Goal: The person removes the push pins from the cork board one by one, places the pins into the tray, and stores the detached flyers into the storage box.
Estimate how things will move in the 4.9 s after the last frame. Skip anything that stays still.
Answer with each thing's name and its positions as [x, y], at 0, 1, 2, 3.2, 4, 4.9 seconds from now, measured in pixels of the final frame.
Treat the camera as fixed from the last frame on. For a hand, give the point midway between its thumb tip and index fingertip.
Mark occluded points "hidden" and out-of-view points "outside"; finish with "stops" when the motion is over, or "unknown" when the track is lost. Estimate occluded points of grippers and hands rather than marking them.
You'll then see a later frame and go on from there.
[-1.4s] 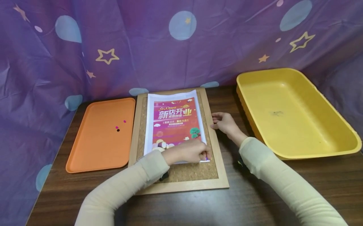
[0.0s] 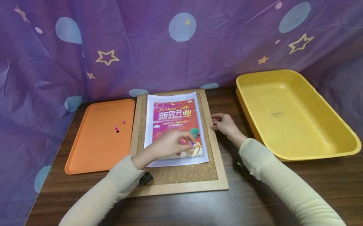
purple push pin: [192, 144] [127, 131] [123, 138] hidden hidden hidden
left hand: [200, 145] [135, 130] [132, 137] [138, 129] [151, 128] [156, 129]
right hand: [215, 121] [215, 121] [215, 121] [216, 120] [206, 127] [207, 126]

